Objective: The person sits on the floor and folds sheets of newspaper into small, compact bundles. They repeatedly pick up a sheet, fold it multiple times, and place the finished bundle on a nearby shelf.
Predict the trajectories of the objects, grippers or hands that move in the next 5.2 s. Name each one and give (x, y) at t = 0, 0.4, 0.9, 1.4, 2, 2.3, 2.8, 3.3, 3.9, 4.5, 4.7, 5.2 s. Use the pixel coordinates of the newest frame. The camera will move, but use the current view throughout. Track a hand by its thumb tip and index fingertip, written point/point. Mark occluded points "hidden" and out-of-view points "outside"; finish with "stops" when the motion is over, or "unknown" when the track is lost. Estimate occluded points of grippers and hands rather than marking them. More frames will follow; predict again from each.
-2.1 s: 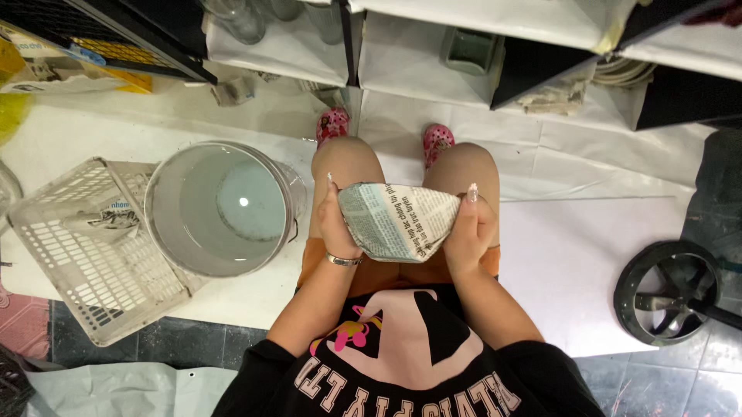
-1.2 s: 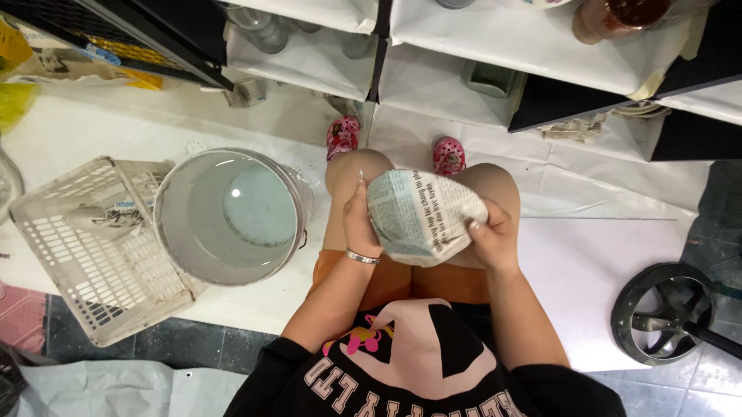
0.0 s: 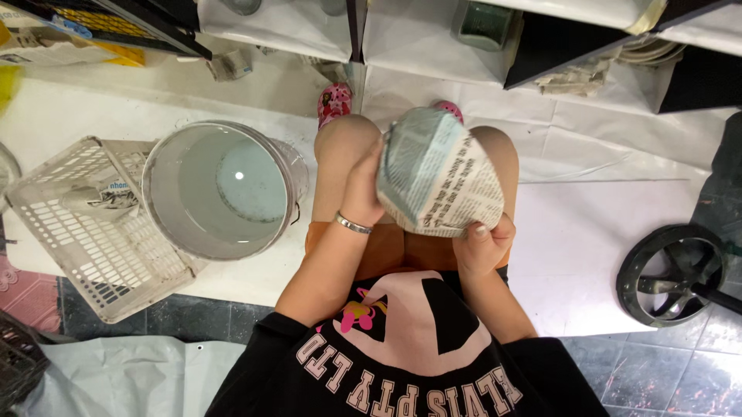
newspaper-wrapped bowl: (437, 174) (393, 203) (372, 208) (373, 205) (369, 198) (369, 200) (373, 200) (435, 126) (411, 61) (414, 57) hidden hidden
left hand: (378, 140)/(402, 133) (333, 151)/(352, 155) (384, 256)/(358, 260) (362, 249)/(343, 249) (321, 200)/(312, 169) (317, 188)/(323, 174) (327, 180)/(327, 172) (378, 141)/(375, 109) (361, 135)/(363, 116) (361, 133)/(363, 117) (364, 133)/(365, 112) (371, 133)/(372, 110)
right hand: (482, 229)/(471, 210) (449, 221)/(445, 195) (410, 207)/(420, 163) (380, 165)/(380, 158) (410, 171)/(414, 174) (427, 170)/(419, 171) (406, 178)/(410, 176) (459, 140)/(457, 131) (446, 44)/(448, 46) (453, 40)/(447, 48) (450, 40)/(472, 29) outside

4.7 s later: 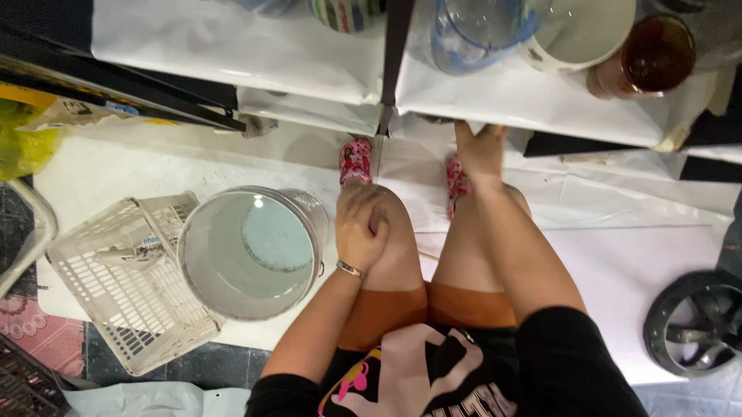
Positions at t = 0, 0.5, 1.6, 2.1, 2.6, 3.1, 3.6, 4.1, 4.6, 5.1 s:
newspaper sheet with red headline: hidden hidden hidden hidden hidden hidden (631, 143) (541, 217) (490, 241) (457, 236)
left hand: (381, 215)/(382, 196) (387, 212)/(388, 189) (410, 217)/(400, 183) (395, 196)/(391, 178) (395, 198)/(391, 180) (397, 203)/(393, 187) (390, 202)/(388, 186) (488, 282)/(478, 239) (408, 257)/(410, 250) (422, 261)/(402, 225)
right hand: (464, 117)/(485, 105) (425, 54)/(437, 39) (460, 152)/(466, 136) (462, 108)/(487, 92) (523, 180)/(527, 168) (562, 134)/(586, 124) (654, 146)/(647, 138) (555, 259)/(551, 258) (570, 247)/(565, 255) (534, 225)/(533, 240)

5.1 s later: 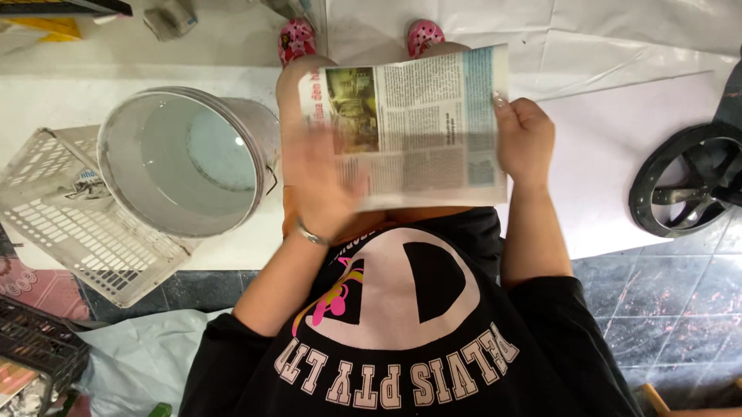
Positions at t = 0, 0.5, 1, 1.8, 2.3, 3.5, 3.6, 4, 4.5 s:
newspaper sheet with red headline: (406, 130) (398, 120) (389, 115) (385, 107) (390, 103) (390, 105) (389, 105) (397, 102) (392, 108)
left hand: (367, 164)/(330, 123) (417, 180)/(420, 165) (429, 181)/(420, 163) (443, 167)/(432, 141) (439, 171)/(429, 150) (448, 176)/(430, 153) (446, 167)/(434, 149) (441, 166)/(434, 147) (417, 150)/(414, 151)
right hand: (497, 101)/(500, 120) (507, 89)/(488, 100) (482, 155)/(489, 134) (455, 159)/(476, 120) (463, 149)/(480, 121) (464, 144)/(463, 141) (466, 145)/(465, 142) (460, 152)/(457, 150) (473, 151)/(471, 148)

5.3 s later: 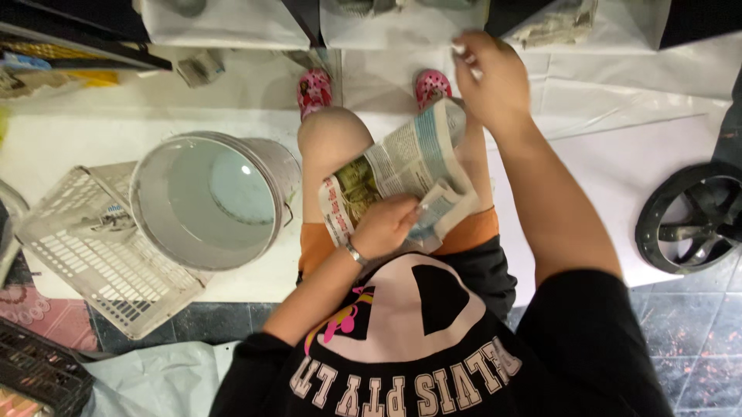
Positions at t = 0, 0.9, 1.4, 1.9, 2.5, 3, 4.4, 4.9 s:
newspaper sheet with red headline: (400, 180) (397, 176) (400, 182) (395, 184) (412, 189) (387, 175) (435, 175) (437, 156)
green rectangular dish: hidden hidden (424, 31) (453, 61) (472, 216) (437, 203) hidden hidden
left hand: (420, 213)/(412, 216) (420, 209)/(411, 217) (423, 215)/(416, 216) (423, 223)/(419, 216) (451, 171)/(452, 176) (352, 103)/(364, 93) (453, 266)/(468, 212) (428, 239)/(451, 219)
right hand: (459, 60)/(460, 42) (419, 51)/(434, 14) (440, 50)/(433, 24) (443, 86)/(456, 78) (458, 245)/(477, 219) (425, 237)/(421, 210) (400, 191)/(404, 169) (400, 175)/(406, 152)

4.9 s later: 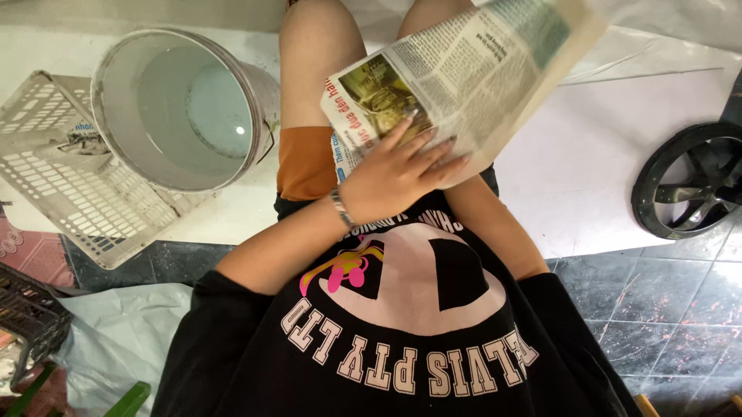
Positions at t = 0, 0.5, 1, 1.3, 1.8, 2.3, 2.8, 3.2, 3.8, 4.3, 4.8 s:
newspaper sheet with red headline: (452, 93) (442, 98) (429, 113) (439, 101) (436, 117) (471, 114) (456, 110) (464, 107) (445, 86) (413, 56) (401, 64)
left hand: (438, 180)/(466, 157) (378, 142)/(405, 144) (401, 210)/(419, 206) (424, 206)/(448, 182) (403, 68)/(391, 43) (405, 109)/(405, 122) (413, 120)/(414, 124) (414, 120)/(410, 100) (406, 116)/(392, 89) (401, 97)/(388, 80) (410, 118)/(406, 102)
right hand: (406, 118)/(415, 93) (412, 128)/(416, 98) (577, 122)/(574, 76) (380, 161)/(354, 115) (402, 135)/(416, 89) (438, 144)/(458, 67) (494, 116)/(527, 107) (516, 138)/(522, 146) (590, 132)/(616, 99) (392, 168)/(394, 139) (438, 114)/(442, 95)

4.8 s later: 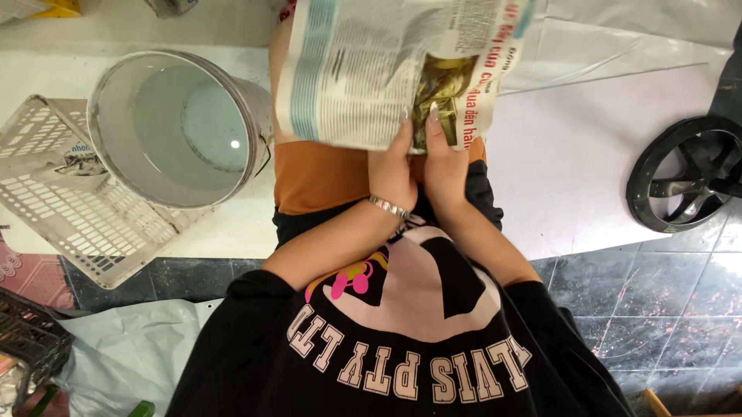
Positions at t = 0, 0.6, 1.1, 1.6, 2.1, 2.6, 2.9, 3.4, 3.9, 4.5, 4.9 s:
newspaper sheet with red headline: (394, 70) (391, 97) (391, 92) (382, 94) (365, 111) (377, 113) (384, 114) (378, 119) (387, 122) (398, 96) (397, 89)
left hand: (405, 122)/(400, 106) (445, 185)/(449, 150) (440, 168)/(432, 103) (447, 166)/(446, 106) (397, 97)/(390, 83) (390, 47)/(389, 67) (393, 67)/(390, 92) (383, 158)/(384, 141) (389, 176)/(394, 155) (414, 194)/(424, 178) (430, 154)/(433, 109)
right hand: (432, 118)/(435, 99) (464, 108)/(463, 90) (452, 113)/(457, 94) (464, 106)/(461, 90) (431, 143)/(409, 109) (432, 145)/(458, 86) (474, 125)/(486, 77) (475, 101)/(464, 62) (473, 70)/(455, 43) (434, 33)/(421, 29) outside/(468, 1)

